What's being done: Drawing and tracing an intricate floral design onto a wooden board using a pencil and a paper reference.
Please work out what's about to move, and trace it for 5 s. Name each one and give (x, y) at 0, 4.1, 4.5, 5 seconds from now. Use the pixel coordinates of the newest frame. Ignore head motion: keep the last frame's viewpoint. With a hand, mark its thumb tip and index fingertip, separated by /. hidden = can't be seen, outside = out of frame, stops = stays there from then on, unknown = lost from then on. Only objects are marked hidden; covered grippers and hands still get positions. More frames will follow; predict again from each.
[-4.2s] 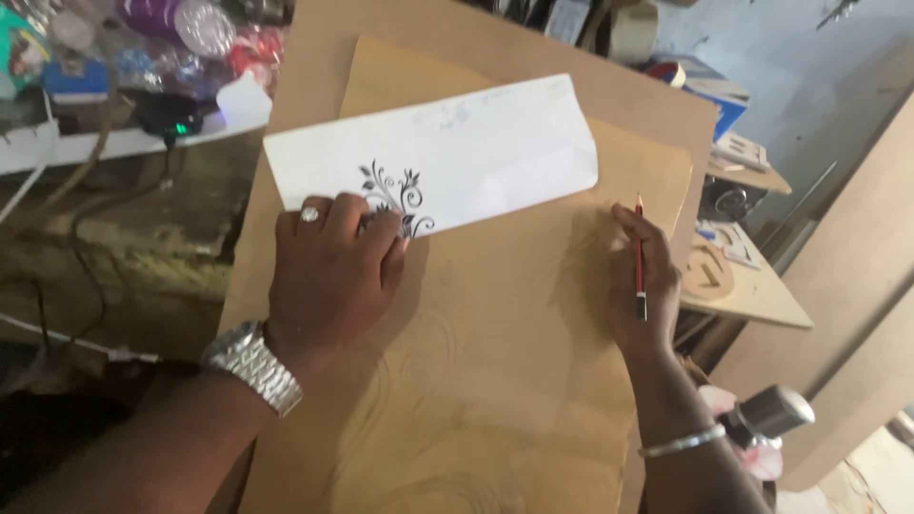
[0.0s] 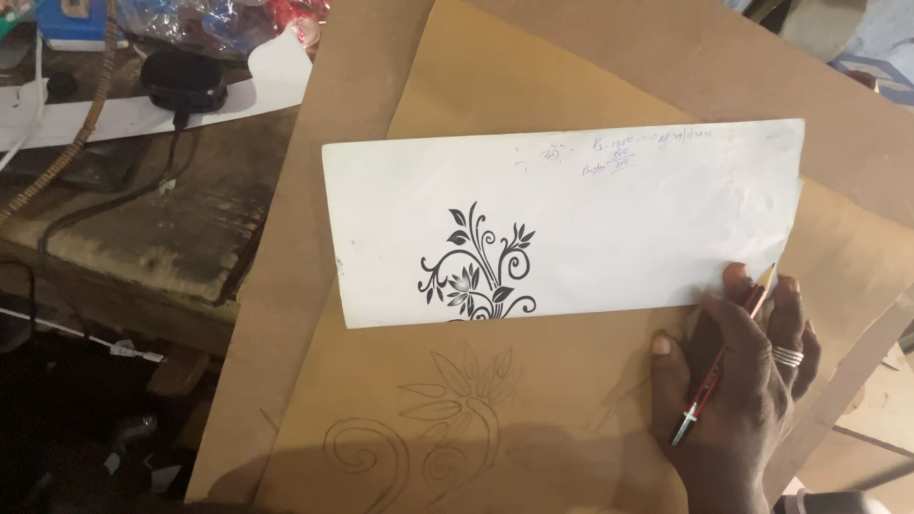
red pencil: (724, 356) (717, 370) stops
small black earbud case with green light: (183, 81) (183, 81) (183, 81) (154, 83)
right hand: (664, 338)/(714, 298) (656, 361)/(707, 336) (656, 357)/(708, 333) (657, 365)/(710, 339)

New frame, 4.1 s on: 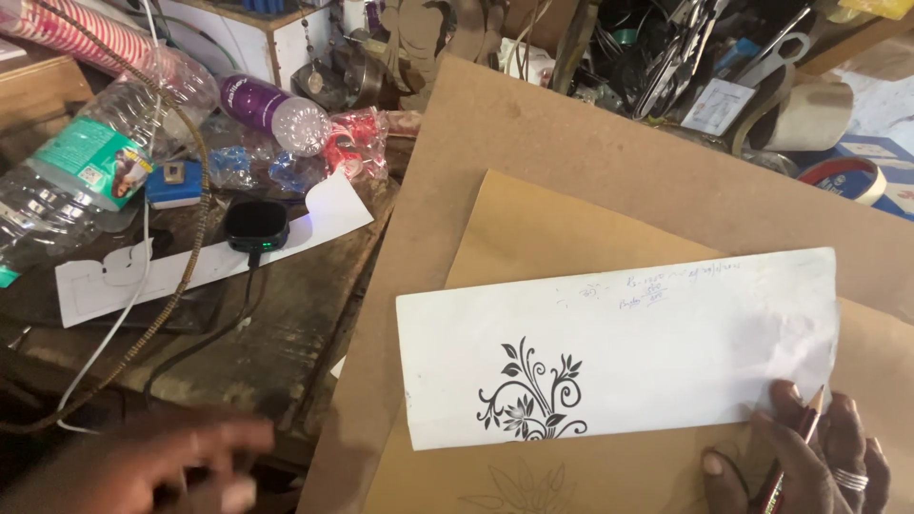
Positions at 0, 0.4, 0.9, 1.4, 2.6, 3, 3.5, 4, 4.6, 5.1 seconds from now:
small black earbud case with green light: (257, 224) (257, 224) (262, 218) (258, 219) (270, 222) (317, 258) (347, 287) hidden hidden hidden

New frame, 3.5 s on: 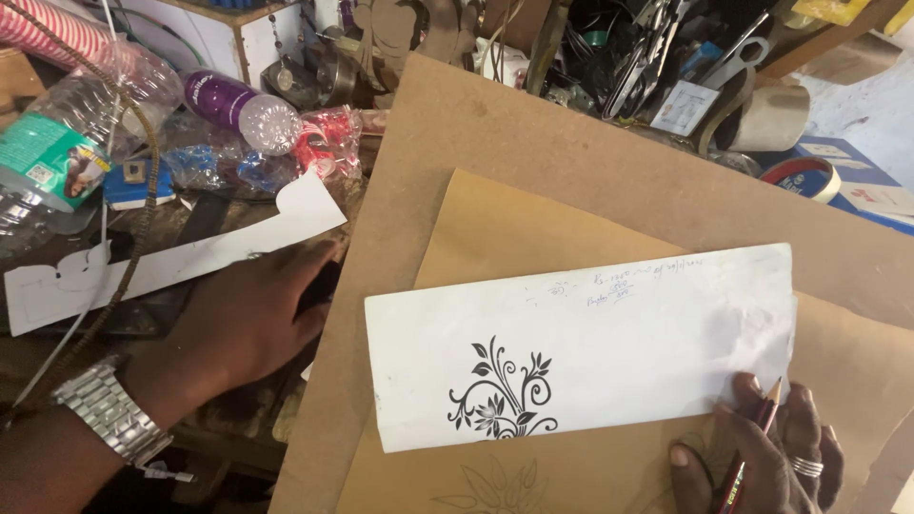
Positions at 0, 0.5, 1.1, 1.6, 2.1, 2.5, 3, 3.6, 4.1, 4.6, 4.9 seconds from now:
white paper with black floral print: (581, 348) (581, 348) (581, 348) (581, 348) (581, 348) (581, 348) (581, 348) (600, 307) (621, 270) (542, 214) (522, 174)
red pencil: (747, 454) (745, 453) (743, 451) (740, 449) (743, 454) (748, 462) (749, 476) (808, 451) outside outside (766, 481)
small black earbud case with green light: (314, 286) hidden hidden hidden (305, 339) (309, 337) (315, 335) (324, 332) hidden hidden hidden
large brown paper sheet with pencil sketches: (597, 445) (597, 445) (597, 445) (597, 445) (597, 445) (597, 445) (597, 445) (597, 445) (597, 445) (595, 481) (590, 402)
left hand: (332, 311)/(333, 239) (331, 342)/(355, 280) (318, 369)/(369, 321) (321, 368)/(362, 298) (316, 363)/(355, 286) (317, 373)/(356, 311) (419, 326)/(433, 255) (645, 428)/(696, 363) (662, 356)/(731, 284) (586, 283)/(662, 177) (560, 194)/(645, 94)
right hand: (684, 439)/(730, 414) (683, 440)/(728, 413) (679, 441)/(726, 415) (677, 441)/(722, 414) (682, 442)/(724, 417) (684, 446)/(730, 419) (689, 457)/(739, 426) (741, 425)/(805, 393) unknown

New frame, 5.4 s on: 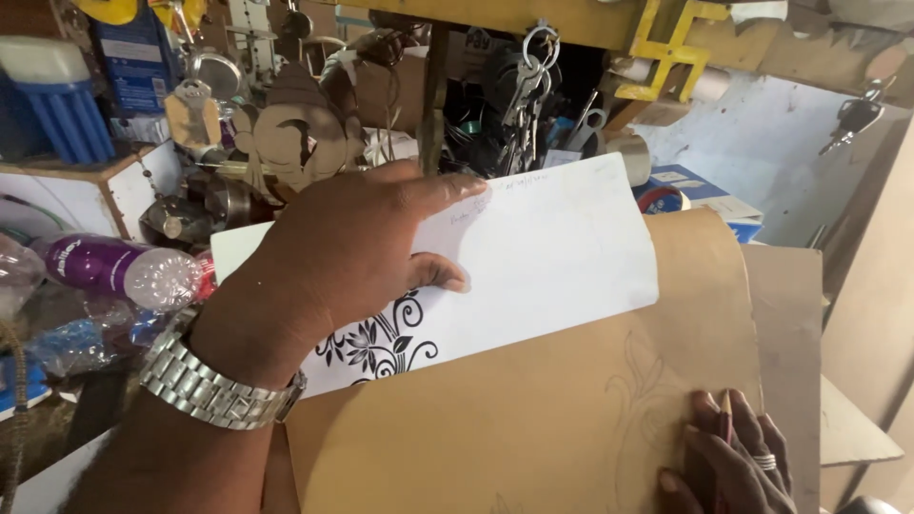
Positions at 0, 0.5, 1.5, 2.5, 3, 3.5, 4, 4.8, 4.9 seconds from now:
white paper with black floral print: (446, 271) (441, 277) (465, 272) (546, 309) (522, 285) (514, 288) stops
red pencil: (727, 460) (748, 450) (800, 459) (816, 474) (818, 474) (824, 460) (825, 427) stops
large brown paper sheet with pencil sketches: (528, 435) (530, 435) (537, 448) (546, 462) (539, 444) stops
left hand: (461, 291)/(482, 183) (461, 286)/(433, 203) (464, 218)/(474, 209) (543, 352)/(572, 241) (516, 337)/(524, 260) (501, 363)/(529, 243) stops
right hand: (670, 463)/(700, 431) (705, 457)/(713, 426) (798, 458)/(750, 422) (799, 463)/(760, 421) (797, 464)/(754, 425) (785, 444)/(758, 407) (766, 405)/(758, 394) (768, 413)/(760, 404) (767, 414)/(759, 404)

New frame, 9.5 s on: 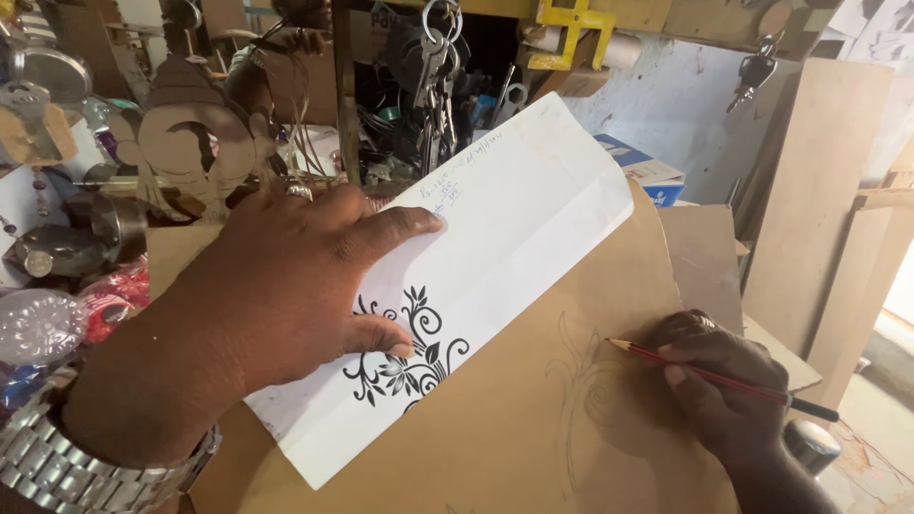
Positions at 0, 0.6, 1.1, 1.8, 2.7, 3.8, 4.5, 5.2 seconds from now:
right hand: (672, 365)/(667, 356) (676, 364)/(670, 356) (676, 364)/(671, 357) (676, 366)/(671, 359) (686, 345)/(679, 335) (683, 346)/(677, 337) (678, 355)/(675, 344) (673, 366)/(668, 357)

